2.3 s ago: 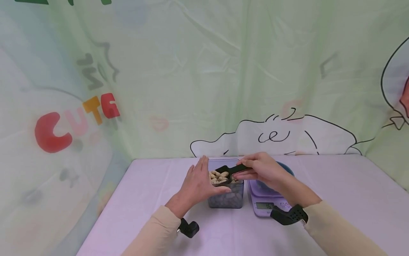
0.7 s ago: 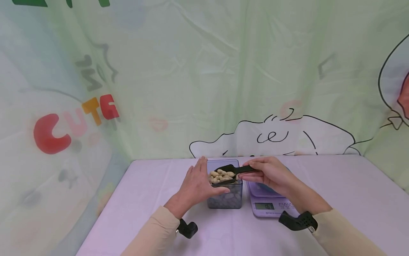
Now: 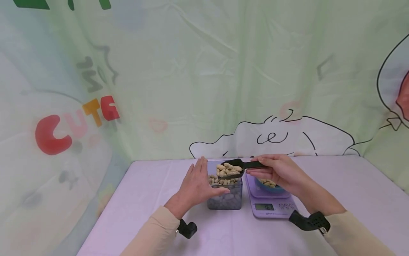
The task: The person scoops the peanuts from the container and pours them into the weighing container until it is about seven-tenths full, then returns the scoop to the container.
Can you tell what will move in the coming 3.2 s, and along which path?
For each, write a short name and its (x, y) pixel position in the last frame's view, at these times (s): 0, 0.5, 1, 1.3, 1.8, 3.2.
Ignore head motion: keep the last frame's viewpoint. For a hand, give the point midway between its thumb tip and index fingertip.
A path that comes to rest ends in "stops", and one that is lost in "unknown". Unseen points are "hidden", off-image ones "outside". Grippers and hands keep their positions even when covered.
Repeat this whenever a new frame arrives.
black plastic scoop: (240, 166) (250, 163) (263, 160) (275, 162) (291, 166) hidden
large scoopful of peanuts: (228, 169) (238, 165) (250, 162) (262, 163) (279, 168) hidden
right hand: (263, 159) (274, 156) (290, 155) (303, 155) (318, 160) unknown

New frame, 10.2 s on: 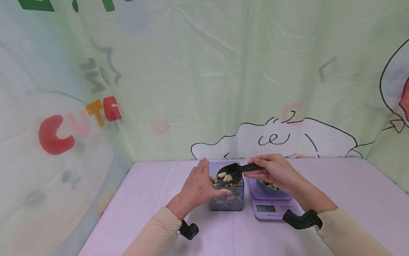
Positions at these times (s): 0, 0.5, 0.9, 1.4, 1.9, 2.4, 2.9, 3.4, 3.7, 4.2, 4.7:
black plastic scoop: (235, 172) (242, 168) (253, 167) (269, 167) (286, 167) (295, 165) (290, 161) (270, 160) (255, 160) (239, 168) hidden
small scoopful of peanuts: (224, 176) (231, 172) (241, 170) (257, 169) (274, 169) hidden hidden hidden hidden hidden hidden
right hand: (260, 161) (268, 159) (280, 158) (298, 159) (313, 159) (320, 157) (316, 154) (296, 152) (281, 151) (262, 160) unknown

